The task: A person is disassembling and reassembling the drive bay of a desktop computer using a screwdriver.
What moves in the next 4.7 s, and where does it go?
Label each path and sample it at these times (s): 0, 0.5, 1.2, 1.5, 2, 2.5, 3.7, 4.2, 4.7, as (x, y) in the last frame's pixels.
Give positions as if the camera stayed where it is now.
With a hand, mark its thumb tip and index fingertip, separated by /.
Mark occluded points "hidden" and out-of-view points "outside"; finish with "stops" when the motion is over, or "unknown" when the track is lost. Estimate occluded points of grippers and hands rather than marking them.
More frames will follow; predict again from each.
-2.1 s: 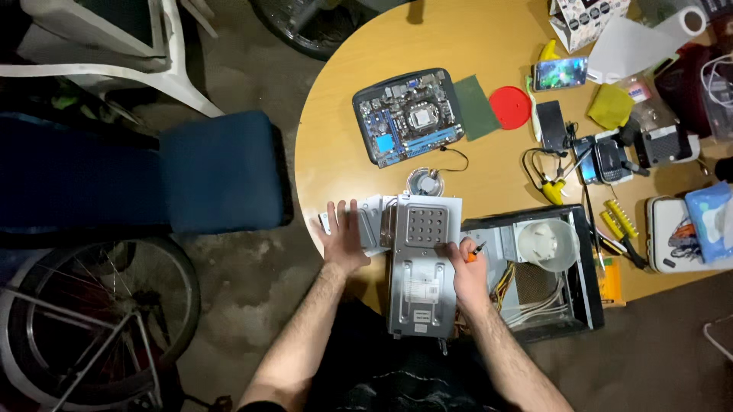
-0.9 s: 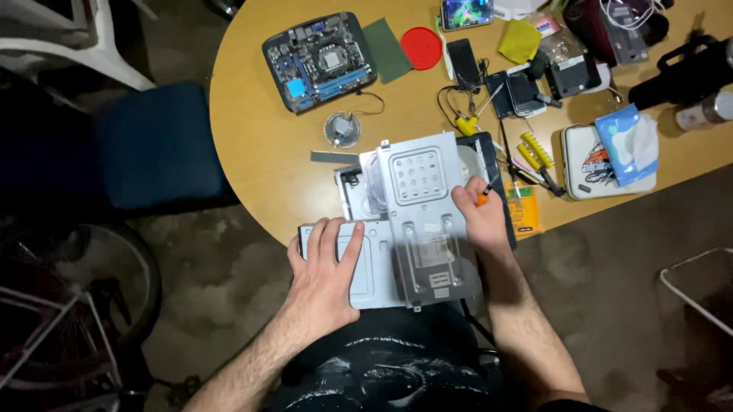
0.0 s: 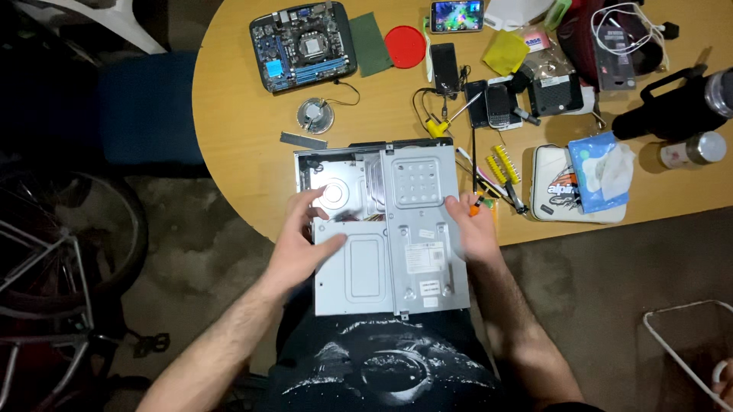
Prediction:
silver optical disc drive: (366, 267) (379, 261) (381, 249) (361, 232) (291, 216) (343, 268) (335, 239) (335, 233) (352, 240)
metal drive cage with hard drive: (425, 229) (437, 222) (453, 212) (441, 207) (452, 206) (436, 213) (422, 196) (418, 195) (416, 203)
small orange screwdriver: (475, 207) (491, 204) (503, 205) (489, 206) (505, 206) (491, 183) (481, 175) (473, 178) (472, 186)
left hand: (355, 252)/(338, 197) (360, 283)/(342, 239) (391, 309)/(379, 274) (385, 277)/(370, 250) (269, 225)/(247, 181) (346, 225)/(362, 209) (298, 211)/(300, 198) (300, 202)/(304, 189) (317, 211)/(314, 196)
right hand: (446, 198)/(462, 215) (461, 192)/(470, 208) (483, 177)/(481, 181) (470, 171)/(463, 180) (481, 187)/(477, 194) (462, 174)/(473, 191) (455, 162)/(468, 183) (452, 163)/(461, 184) (451, 170)/(460, 191)

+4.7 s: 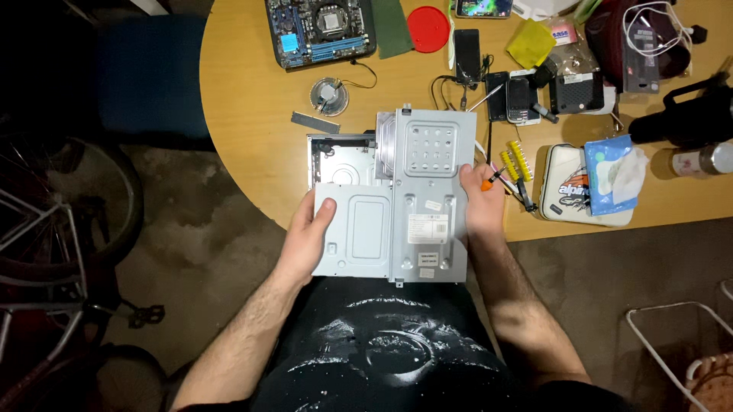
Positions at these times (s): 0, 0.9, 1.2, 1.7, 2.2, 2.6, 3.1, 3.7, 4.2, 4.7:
silver optical disc drive: (364, 230) (366, 235) (358, 236) (347, 246) (349, 245) (351, 237) (334, 167) (351, 197) (349, 190) (329, 193)
metal drive cage with hard drive: (431, 196) (419, 199) (408, 197) (393, 205) (396, 207) (397, 209) (358, 173) (380, 221) (376, 213) (365, 212)
small orange screwdriver: (489, 182) (479, 185) (470, 181) (456, 187) (453, 193) (441, 186) (452, 174) (422, 203) (415, 176) (414, 213)
left hand: (332, 199)/(326, 182) (277, 187)/(300, 151) (305, 181)/(328, 154) (314, 177)/(362, 190) (347, 206)/(354, 201) (332, 235)/(348, 203) (339, 199)/(310, 157) (341, 201)/(340, 178) (323, 180)/(336, 169) (293, 161)/(321, 163)
right hand: (469, 164)/(476, 186) (451, 168)/(461, 193) (446, 167)/(456, 189) (429, 173)/(436, 198) (414, 196)/(443, 205) (412, 180)/(430, 196) (429, 163)/(428, 179) (383, 222)/(402, 155) (395, 179)/(393, 145) (395, 246)/(403, 187)

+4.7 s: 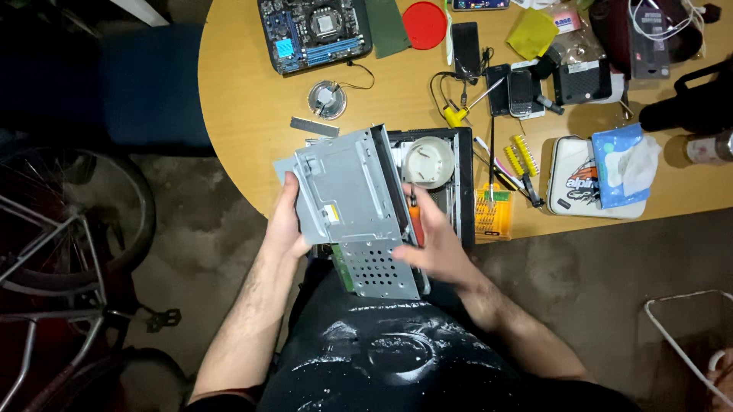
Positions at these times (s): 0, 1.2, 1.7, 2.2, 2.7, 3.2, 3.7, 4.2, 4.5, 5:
silver optical disc drive: (329, 197) (278, 211) (281, 214) (275, 214) (366, 258) (372, 263) (377, 267) (500, 176) (491, 183) (462, 189)
metal drive cage with hard drive: (364, 215) (360, 204) (369, 203) (401, 181) (355, 177) (370, 184) (384, 184) (367, 202) (360, 207) (361, 212)
small orange screwdriver: (415, 214) (423, 208) (428, 206) (456, 199) (421, 211) (433, 248) hidden hidden hidden (531, 159)
left hand: (291, 167)/(319, 167) (237, 197)/(256, 202) (243, 199)/(264, 198) (244, 209)/(249, 206) (338, 238)/(336, 214) (351, 243)/(348, 227) (290, 203)/(358, 214) (342, 221)/(325, 220) (337, 233)/(319, 220) (323, 202)/(312, 171)
right hand: (396, 248)/(403, 187) (394, 230)/(400, 179) (402, 229)/(408, 182) (430, 212)/(444, 171) (400, 236)/(408, 197) (403, 293)/(405, 241) (416, 293)/(414, 255) (558, 172)/(568, 146) (553, 171)/(544, 143) (502, 166)/(504, 147)

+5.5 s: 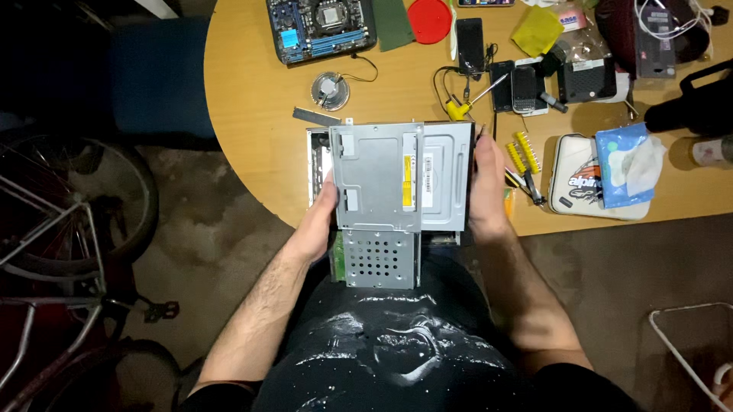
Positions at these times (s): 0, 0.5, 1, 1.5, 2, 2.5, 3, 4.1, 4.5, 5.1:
silver optical disc drive: (426, 180) (372, 179) (359, 179) (352, 179) (359, 180) (376, 175) (386, 187) (375, 182) (368, 183) (368, 182)
metal drive cage with hard drive: (376, 205) (381, 204) (367, 204) (361, 205) (364, 204) (380, 200) (385, 211) (376, 207) stops
small orange screwdriver: (490, 154) (459, 161) (433, 167) (428, 176) (430, 184) hidden hidden hidden hidden hidden
left hand: (330, 181)/(337, 160) (337, 187)/(337, 166) (330, 186)/(335, 184) (324, 184)/(335, 184) (316, 183)/(331, 173) (333, 179)/(330, 157) (325, 213)/(327, 187) (316, 180)/(331, 168) (300, 147)/(321, 99) (293, 138)/(340, 117)
right hand: (471, 137)/(448, 139) (446, 143)/(419, 138) (408, 152)/(410, 155) (399, 172)/(400, 167) (412, 168)/(403, 159) (429, 159)/(415, 175) (436, 175)/(415, 171) (439, 163)/(408, 150) (433, 161)/(407, 168) (434, 162)/(403, 162)

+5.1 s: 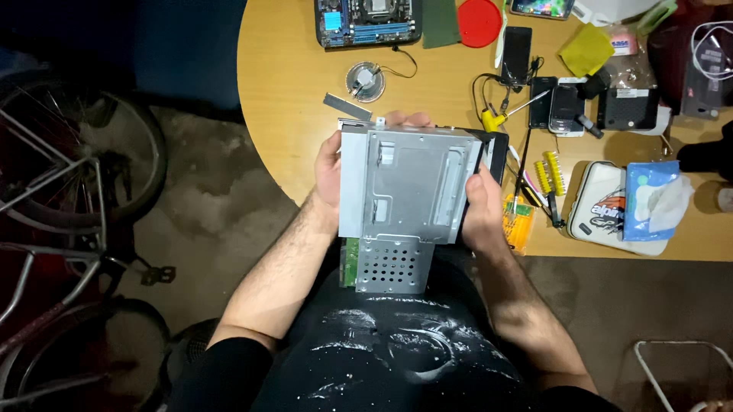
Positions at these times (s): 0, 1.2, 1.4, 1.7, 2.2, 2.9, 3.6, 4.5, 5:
silver optical disc drive: (407, 185) (412, 188) (419, 187) (433, 187) (417, 191) (433, 262) (407, 173) (399, 184) (401, 185)
metal drive cage with hard drive: (404, 209) (404, 209) (401, 209) (399, 211) (407, 212) (426, 257) (402, 210) (397, 214) (397, 214)
left hand: (338, 130)/(390, 115) (344, 126)/(393, 124) (348, 128)/(393, 124) (357, 129)/(393, 127) (336, 140)/(394, 138) (392, 268)/(377, 223) (385, 146)/(341, 134) (358, 163)/(364, 144) (361, 176)/(360, 150)
right hand: (477, 175)/(443, 169) (480, 169)/(471, 147) (480, 177)/(459, 155) (485, 180)/(471, 150) (484, 185)/(462, 152) (480, 270)/(486, 233) (461, 145)/(464, 108) (446, 178)/(433, 179) (464, 183)/(442, 179)

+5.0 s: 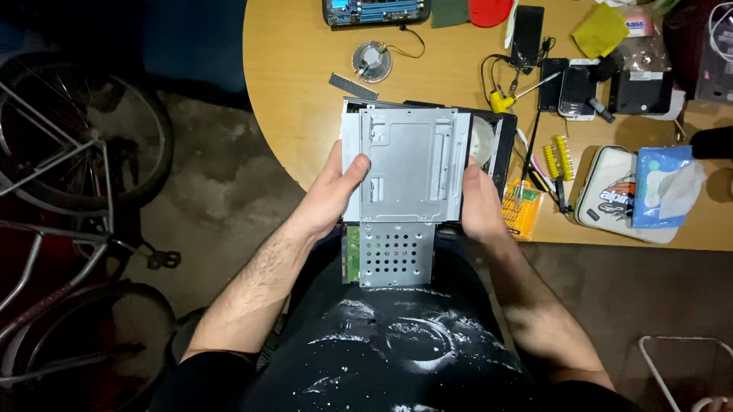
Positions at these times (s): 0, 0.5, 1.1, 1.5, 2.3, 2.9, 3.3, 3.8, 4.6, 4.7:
silver optical disc drive: (405, 166) (399, 170) (393, 175) (445, 178) (498, 179) (470, 238) (435, 215) (407, 207) (448, 206) (514, 185)
metal drive cage with hard drive: (401, 196) (402, 199) (398, 205) (393, 207) (381, 203) (376, 190) (373, 233) (379, 252) (354, 193) (371, 194)
small orange screwdriver: hidden hidden hidden hidden (568, 181) hidden hidden hidden (532, 216) hidden
left hand: (366, 155)/(365, 131) (374, 157)/(369, 151) (373, 169)/(368, 160) (355, 181)/(353, 168) (353, 184)/(354, 163) (357, 146)/(368, 152) (367, 137)/(362, 134) (369, 158)/(366, 140) (347, 131)/(362, 144) (344, 129)/(361, 141)
right hand: (470, 165)/(448, 162) (462, 170)/(442, 159) (452, 173)/(432, 169) (481, 178)/(466, 168) (527, 190)/(529, 175) (542, 261)/(537, 220) (498, 226)/(488, 222) (468, 209)/(472, 205) (478, 216)/(482, 191) (533, 205)/(551, 204)

